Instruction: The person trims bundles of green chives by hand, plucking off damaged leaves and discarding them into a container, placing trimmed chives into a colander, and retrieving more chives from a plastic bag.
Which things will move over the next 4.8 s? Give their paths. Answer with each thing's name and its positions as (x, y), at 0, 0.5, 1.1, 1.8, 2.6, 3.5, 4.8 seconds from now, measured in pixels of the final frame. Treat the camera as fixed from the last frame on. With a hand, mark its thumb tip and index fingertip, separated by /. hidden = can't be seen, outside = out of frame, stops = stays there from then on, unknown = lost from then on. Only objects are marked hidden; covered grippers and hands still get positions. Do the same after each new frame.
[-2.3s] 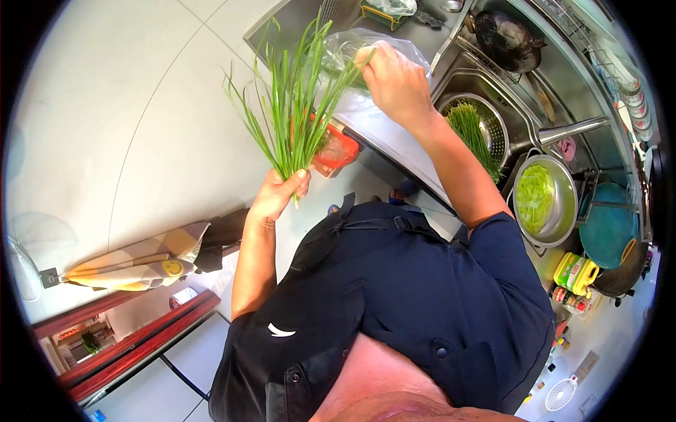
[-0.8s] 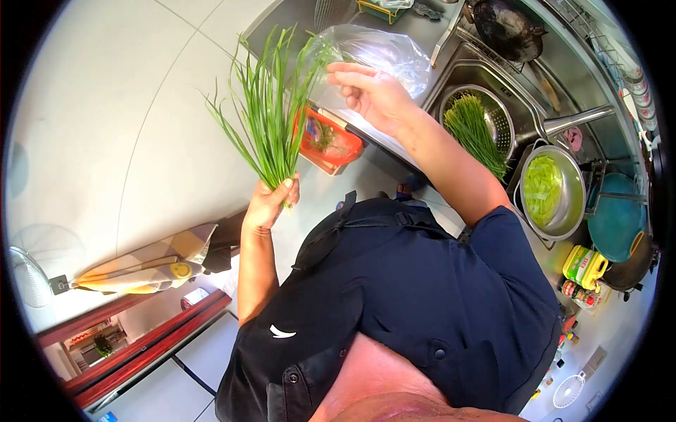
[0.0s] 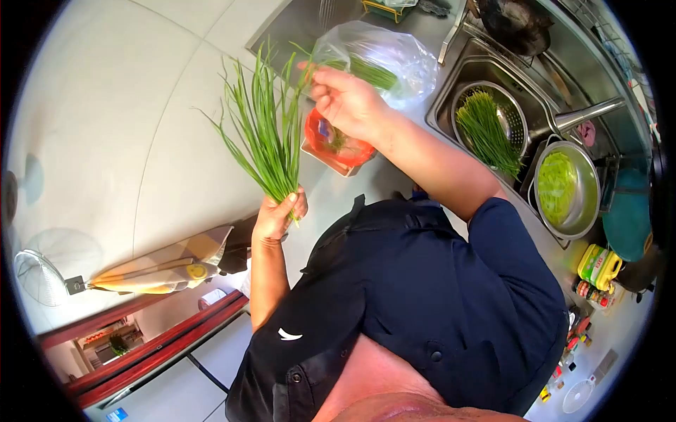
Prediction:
bunch of green chives: (268, 132) (273, 137) (262, 150) (256, 194) (273, 182) (308, 176) (315, 174)
left hand: (293, 194)/(301, 190) (294, 199)/(301, 194) (285, 203)/(291, 201) (272, 237)/(278, 236) (283, 227)/(288, 226) (296, 217)/(301, 212) (302, 214)/(306, 210)
right hand: (316, 76)/(303, 71) (326, 63)/(313, 54) (338, 62)/(338, 57) (338, 139)/(339, 135) (337, 127)/(336, 127) (318, 119)/(311, 113) (313, 140)/(315, 133)

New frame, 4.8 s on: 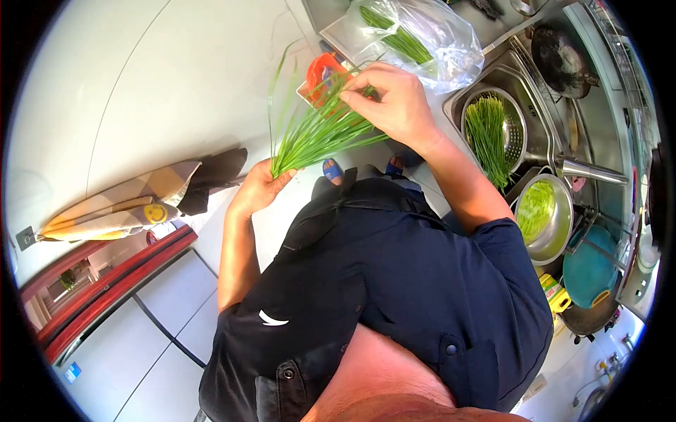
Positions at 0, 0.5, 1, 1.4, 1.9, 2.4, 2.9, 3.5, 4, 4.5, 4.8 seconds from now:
bunch of green chives: (322, 129) (320, 127) (309, 123) (298, 110) (404, 93) (416, 96) (420, 96) (415, 84) (401, 81) (400, 90) (397, 90)
left hand: (296, 172)/(301, 167) (294, 172)/(298, 166) (287, 174)/(290, 167) (284, 166)/(287, 160) (338, 126)/(346, 108) (348, 124)/(356, 105) (353, 126)/(359, 108) (356, 127)/(365, 111) (344, 123)/(350, 113) (341, 128)/(346, 117) (339, 128)/(343, 118)
right hand: (348, 94)/(351, 87) (353, 94)/(357, 89) (402, 55)/(404, 54) (414, 84)/(405, 86) (346, 122)/(343, 104) (357, 124)/(355, 112) (366, 119)/(364, 111) (395, 144)/(391, 124) (507, 112)/(508, 105) (475, 109)/(481, 95) (471, 107)/(476, 95)

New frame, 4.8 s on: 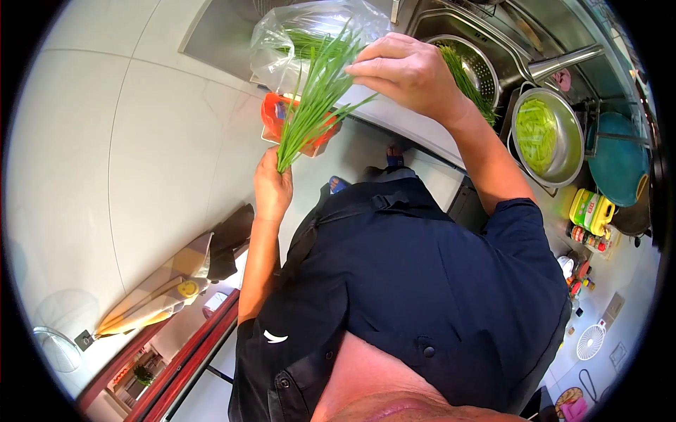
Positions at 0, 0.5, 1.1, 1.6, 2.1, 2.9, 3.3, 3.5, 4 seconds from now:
bunch of green chives: (317, 100) (317, 102) (314, 105) (313, 103) (312, 104) (310, 119) (279, 168) (253, 202) (244, 198)
left hand: (286, 159)/(284, 150) (283, 161)/(282, 149) (282, 163)/(281, 150) (279, 165)/(278, 153) (278, 165)/(276, 154) (270, 178)/(270, 164) (252, 224)/(249, 212) (247, 249)/(243, 240) (242, 247)/(240, 240)
right hand: (364, 80)/(355, 69) (359, 83)/(357, 72) (356, 77)/(358, 77) (359, 64)/(359, 61) (360, 66)/(350, 55) (332, 87)/(328, 80) (299, 103)/(297, 100) (285, 117)/(285, 113) (294, 133)/(299, 135)

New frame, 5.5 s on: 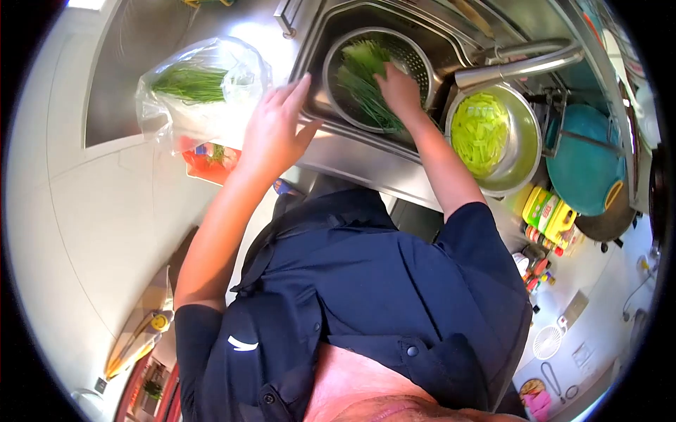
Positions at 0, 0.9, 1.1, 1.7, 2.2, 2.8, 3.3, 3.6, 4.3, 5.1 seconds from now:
bunch of green chives: (193, 83) (193, 83) (201, 89) (211, 87) (207, 90) (207, 76) (207, 78) (202, 71) (188, 51) (222, 11)
clear plastic bag: (206, 90) (191, 99) (221, 73) (220, 89) (222, 93) (217, 96) (214, 96) (212, 96) (210, 85) (230, 75)
left hand: (313, 120)/(305, 76) (192, 154)/(178, 132) (218, 130)/(210, 102) (218, 133)/(227, 115) (221, 130)/(230, 116) (222, 131)/(234, 116) (219, 131)/(232, 117) (219, 132)/(232, 116) (223, 124)/(226, 122) (228, 133)/(231, 130)
right hand: (374, 78)/(385, 67) (210, 90)/(207, 83) (224, 91)/(228, 78) (236, 99)/(236, 80) (228, 102)/(233, 83) (224, 85)/(233, 71) (229, 90)/(236, 74) (222, 77)/(231, 66) (185, 66)/(190, 71) (210, 17)/(213, 18)

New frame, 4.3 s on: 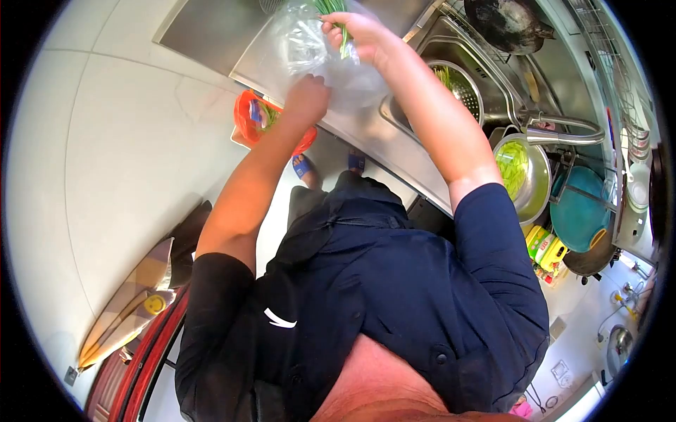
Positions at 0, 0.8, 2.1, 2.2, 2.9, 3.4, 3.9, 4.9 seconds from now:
bunch of green chives: (330, 8) outside (482, 64) (482, 64) (370, 97) (310, 109) (218, 147) (212, 135)
clear plastic bag: (320, 53) (354, 55) (341, 24) (343, 25) (325, 66) stops
left hand: (322, 96)/(322, 95) (325, 107)/(326, 106) (306, 64)/(291, 34) (306, 67)/(294, 40) (394, 161)/(392, 140) (348, 182)/(339, 162) (323, 145)/(316, 115) (255, 174)/(268, 182)
right hand: (321, 21)/(324, 28) outside (479, 123)/(454, 102) (478, 123)/(453, 103) (368, 168)/(354, 165) (317, 184)/(307, 174) (315, 162)/(300, 124) (266, 168)/(257, 158)

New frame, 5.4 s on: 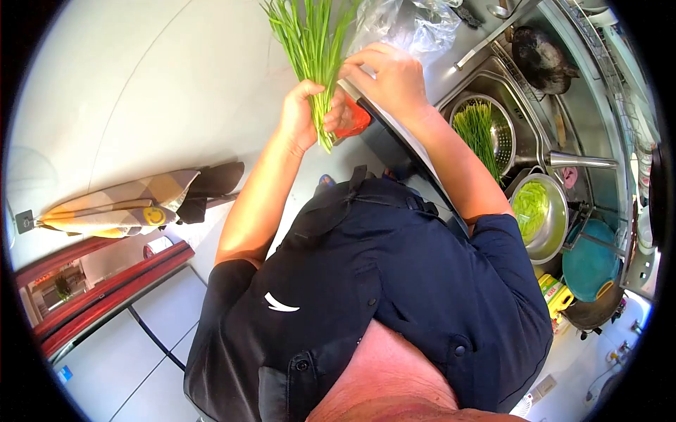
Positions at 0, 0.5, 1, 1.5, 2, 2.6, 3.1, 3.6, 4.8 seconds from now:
bunch of green chives: (314, 51) (277, 65) (257, 92) (310, 75) (319, 71) (319, 62) (295, 61) (295, 62) (285, 62)
left hand: (320, 83)/(344, 79) (283, 95)/(313, 77) (265, 119)/(295, 100) (302, 107)/(334, 104) (304, 95)/(336, 94) (330, 89)/(343, 89) (315, 79)/(326, 72) (316, 77)/(329, 68) (310, 76)/(320, 69)
right hand: (350, 69)/(351, 66) (365, 63)/(367, 60) (332, 99)/(335, 94) (321, 86)/(311, 90) (331, 78)/(316, 80) (323, 75)/(318, 84) (343, 103)/(340, 88) (345, 100)/(340, 90) (359, 87)/(361, 83)

